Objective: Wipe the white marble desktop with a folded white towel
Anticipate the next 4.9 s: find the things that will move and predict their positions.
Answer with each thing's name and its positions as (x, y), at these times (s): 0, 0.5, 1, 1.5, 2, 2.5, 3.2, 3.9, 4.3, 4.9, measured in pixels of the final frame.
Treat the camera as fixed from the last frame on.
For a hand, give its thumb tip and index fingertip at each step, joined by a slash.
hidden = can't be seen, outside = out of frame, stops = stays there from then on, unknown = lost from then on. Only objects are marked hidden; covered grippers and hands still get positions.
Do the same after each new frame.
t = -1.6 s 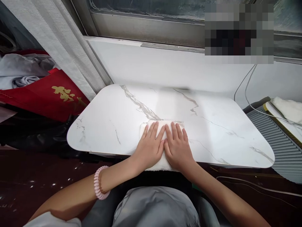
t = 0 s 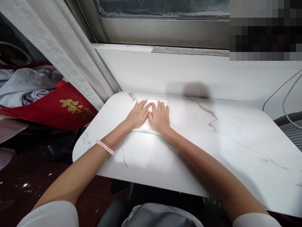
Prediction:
folded white towel: (151, 117) (130, 161) (125, 131) (130, 101) (123, 108) (112, 138) (133, 123) (149, 104) (151, 119) (166, 165)
left hand: (148, 111)/(151, 104) (128, 156)/(133, 140) (123, 124)/(127, 115) (128, 95)/(131, 90) (120, 101)/(125, 96) (110, 132)/(115, 121) (131, 116)/(134, 109) (147, 97)/(149, 92) (150, 113)/(150, 105) (166, 159)/(166, 142)
right hand: (150, 112)/(153, 103) (129, 161)/(132, 140) (124, 128)/(128, 115) (128, 97)/(132, 91) (120, 105)/(124, 96) (109, 138)/(116, 122) (134, 117)/(133, 110) (150, 100)/(150, 93) (152, 116)/(152, 106) (168, 165)/(166, 145)

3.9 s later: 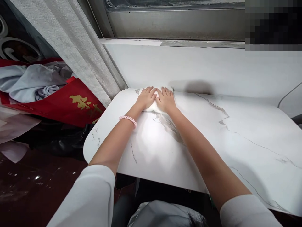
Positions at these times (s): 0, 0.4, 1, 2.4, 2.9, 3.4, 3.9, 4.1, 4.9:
folded white towel: (156, 102) (158, 117) (176, 162) (197, 114) (222, 164) (225, 155) (222, 113) (225, 110) (269, 170)
left hand: (155, 94)/(156, 89) (158, 110)/(158, 102) (177, 157)/(175, 139) (198, 108)/(195, 100) (225, 157)/(219, 140) (228, 150)/(223, 134) (225, 106)/(222, 100) (228, 103)/(225, 97) (279, 172)/(266, 149)
right hand: (158, 97)/(157, 90) (160, 113)/(159, 103) (178, 162)/(175, 142) (201, 108)/(197, 101) (227, 162)/(222, 141) (231, 150)/(224, 134) (229, 107)/(222, 100) (232, 104)/(225, 97) (278, 168)/(264, 147)

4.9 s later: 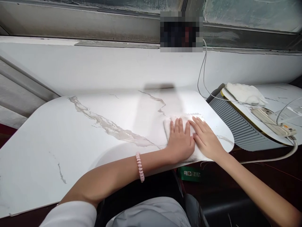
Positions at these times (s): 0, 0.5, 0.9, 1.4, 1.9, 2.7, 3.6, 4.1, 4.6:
folded white towel: (191, 137) (207, 143) (195, 111) (185, 98) (185, 106) (176, 145) (156, 100) (148, 129) (137, 160)
left hand: (193, 137)/(187, 123) (210, 142)/(205, 127) (196, 104)/(194, 99) (185, 91)/(184, 88) (186, 101)/(184, 95) (177, 142)/(178, 128) (154, 93)/(156, 90) (145, 122)/(148, 113) (132, 156)/(137, 139)
right hand: (194, 134)/(187, 122) (211, 133)/(203, 124) (199, 103)/(192, 98) (188, 90)/(183, 87) (188, 100)/(184, 94) (180, 137)/(177, 124) (158, 93)/(156, 90) (150, 121)/(150, 111) (138, 155)/(137, 137)

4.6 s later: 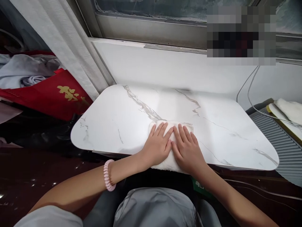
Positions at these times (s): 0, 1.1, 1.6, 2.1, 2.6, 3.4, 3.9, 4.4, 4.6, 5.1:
folded white towel: (171, 145) (159, 97) (148, 121) (128, 134) (129, 99) (116, 101) (104, 131) (105, 119) (118, 104) (130, 96)
left hand: (170, 140)/(173, 128) (155, 90)/(156, 87) (145, 114)/(146, 106) (123, 126)/(125, 116) (127, 92)/(129, 87) (114, 95)/(117, 90) (101, 122)/(107, 113) (104, 112)/(109, 105) (115, 98)/(118, 93) (127, 90)/(129, 85)
right hand: (174, 141)/(173, 127) (159, 91)/(158, 87) (150, 115)/(148, 107) (128, 126)/(125, 117) (131, 93)/(132, 89) (115, 96)/(119, 90) (102, 125)/(108, 113) (105, 114)/(109, 105) (117, 99)/(118, 93) (130, 91)/(130, 86)

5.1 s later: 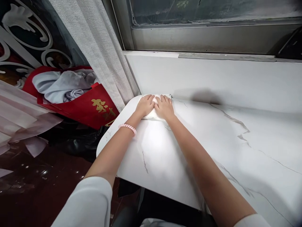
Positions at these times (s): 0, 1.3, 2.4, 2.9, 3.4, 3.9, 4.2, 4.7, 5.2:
folded white towel: (155, 108) (168, 114) (197, 182) (199, 135) (203, 113) (212, 136) (240, 190) (238, 148) (232, 118)
left hand: (153, 101)/(154, 96) (167, 107)/(169, 101) (199, 171)/(200, 150) (200, 124)/(199, 116) (203, 105)/(203, 101) (212, 127)/(209, 117) (243, 179)/(233, 156) (241, 138)/(235, 127) (235, 109)/(234, 105)
right hand: (156, 103)/(156, 97) (171, 109)/(169, 103) (201, 177)/(194, 154) (207, 125)/(200, 116) (210, 106)/(202, 101) (216, 129)/(211, 118) (247, 183)/(233, 157) (243, 136)/(235, 126) (242, 110)/(233, 104)

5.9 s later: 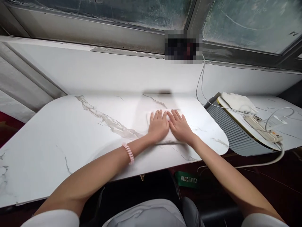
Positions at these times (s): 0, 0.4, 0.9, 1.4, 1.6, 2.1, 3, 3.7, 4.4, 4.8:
folded white towel: (167, 127) (179, 147) (178, 110) (178, 103) (180, 106) (205, 139) (188, 107) (184, 114) (180, 145) (168, 125)
left hand: (166, 120)/(166, 112) (180, 142)/(177, 129) (179, 104)/(177, 98) (180, 97)/(178, 93) (181, 100)/(179, 95) (210, 131)/(204, 121) (190, 102)/(188, 97) (185, 108)/(183, 102) (182, 140)/(181, 128) (167, 115)/(168, 110)
right hand: (169, 120)/(167, 112) (182, 139)/(177, 127) (180, 103)/(177, 98) (181, 96)/(178, 92) (183, 100)/(180, 95) (210, 131)/(204, 122) (191, 101)/(188, 97) (186, 108)/(184, 102) (183, 137)/(181, 126) (170, 116)/(168, 109)

